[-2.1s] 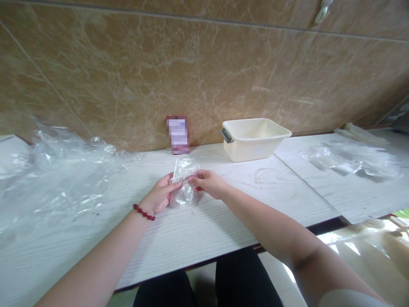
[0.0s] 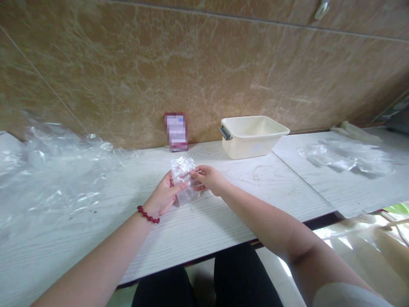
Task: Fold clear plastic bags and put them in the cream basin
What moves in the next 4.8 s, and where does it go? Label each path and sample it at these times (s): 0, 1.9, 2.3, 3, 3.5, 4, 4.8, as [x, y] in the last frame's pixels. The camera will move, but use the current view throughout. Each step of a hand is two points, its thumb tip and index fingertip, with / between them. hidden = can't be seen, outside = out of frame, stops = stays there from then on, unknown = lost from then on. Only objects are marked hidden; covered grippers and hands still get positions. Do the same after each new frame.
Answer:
left hand: [189, 184]/[186, 170] [188, 182]/[191, 174] [188, 183]/[191, 175] [188, 183]/[191, 175] [188, 184]/[191, 175] [187, 185]/[188, 176] [81, 178]/[71, 166]

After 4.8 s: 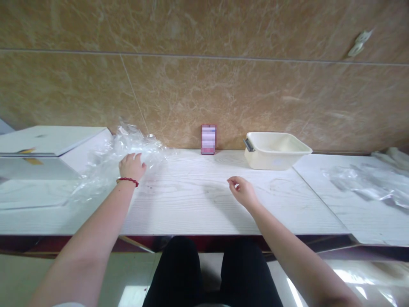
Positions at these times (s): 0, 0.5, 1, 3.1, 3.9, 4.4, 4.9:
clear plastic glove-shaped bag: hidden hidden [125, 146] [123, 149] hidden hidden [160, 138]
left hand: [145, 164]/[140, 155] [132, 163]/[131, 165] [119, 138]/[114, 139] [120, 141]/[117, 140] unknown

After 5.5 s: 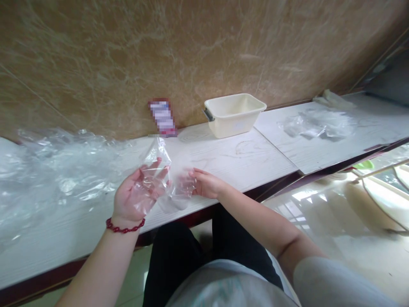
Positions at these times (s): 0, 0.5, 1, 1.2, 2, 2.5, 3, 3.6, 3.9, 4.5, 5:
clear plastic glove-shaped bag: [163, 177] [167, 174] [170, 173] [168, 171] [172, 198] [175, 153] [166, 131] [175, 162] [175, 162] [184, 165] [185, 164]
left hand: [142, 173]/[148, 161] [146, 173]/[151, 165] [148, 172]/[151, 166] [143, 171]/[147, 165] [146, 165]/[162, 165] [159, 132]/[157, 130] [147, 129]/[141, 127] [154, 150]/[155, 152] [154, 158]/[153, 157] [172, 166]/[172, 159] [184, 179]/[181, 161]
right hand: [190, 173]/[184, 172] [188, 173]/[188, 176] [191, 171]/[190, 173] [191, 169]/[192, 172] [188, 167]/[189, 168] [181, 117]/[180, 119] [182, 124]/[176, 122] [196, 165]/[191, 167] [197, 170]/[192, 173] [205, 150]/[208, 145] [206, 145]/[205, 145]

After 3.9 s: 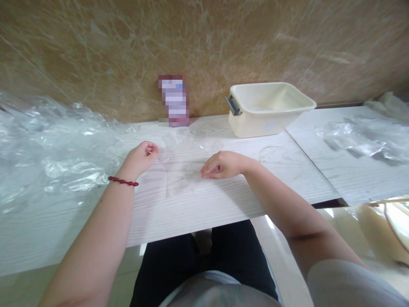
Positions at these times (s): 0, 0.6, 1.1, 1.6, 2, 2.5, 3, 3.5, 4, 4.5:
clear plastic glove-shaped bag: [183, 162] [194, 165] [194, 164] [195, 162] [192, 159] stops
left hand: [159, 151]/[157, 150] [180, 165]/[179, 156] [192, 184]/[190, 159] [193, 181]/[192, 158] [215, 188]/[212, 162] [207, 165]/[205, 151] [206, 151]/[204, 147] [202, 161]/[201, 156] [198, 162]/[200, 156] [199, 162]/[199, 154]
right hand: [210, 179]/[203, 180] [221, 149]/[225, 144] [223, 144]/[222, 144] [217, 149]/[216, 138] [216, 146]/[217, 140] [218, 150]/[217, 141] [207, 160]/[204, 150] [216, 161]/[211, 156] [214, 167]/[206, 157] [215, 170]/[205, 156]

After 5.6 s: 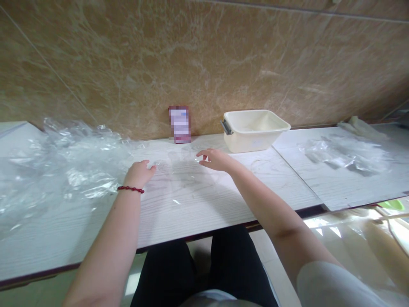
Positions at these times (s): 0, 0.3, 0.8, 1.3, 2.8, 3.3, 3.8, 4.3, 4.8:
left hand: [155, 166]/[149, 162] [162, 162]/[153, 160] [160, 157]/[159, 155] [173, 160]/[167, 150] [174, 172]/[175, 166] [172, 172]/[174, 166] [172, 174]/[173, 166] [170, 177]/[170, 166] [168, 186]/[170, 179]
right hand: [200, 164]/[196, 158] [183, 172]/[181, 168] [177, 171]/[174, 166] [180, 163]/[176, 149] [190, 163]/[186, 164] [193, 161]/[187, 161] [184, 168]/[184, 164] [190, 164]/[190, 160] [202, 203]/[197, 195]

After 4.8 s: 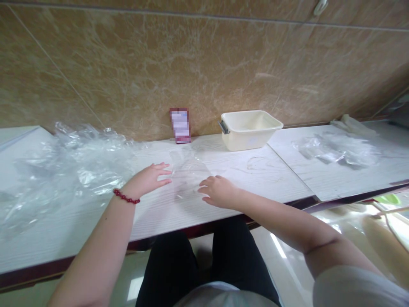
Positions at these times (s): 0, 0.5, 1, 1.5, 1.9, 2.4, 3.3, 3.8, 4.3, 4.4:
clear plastic glove-shaped bag: [184, 173] [188, 182] [192, 198] [189, 191] [186, 182] [186, 180] stops
left hand: [171, 182]/[173, 176] [187, 206]/[188, 186] [177, 210]/[180, 207] [174, 193]/[175, 190] [175, 174]/[174, 175] [179, 170]/[176, 169] [183, 167]/[181, 163] [185, 166]/[183, 162] [176, 161]/[177, 157] [185, 176]/[189, 170]
right hand: [203, 196]/[199, 190] [203, 192]/[201, 192] [218, 216]/[203, 199] [205, 189]/[201, 186] [203, 174]/[204, 170] [205, 168]/[205, 167] [211, 164]/[208, 158] [197, 168]/[196, 162] [185, 181]/[189, 167] [186, 181]/[189, 167]

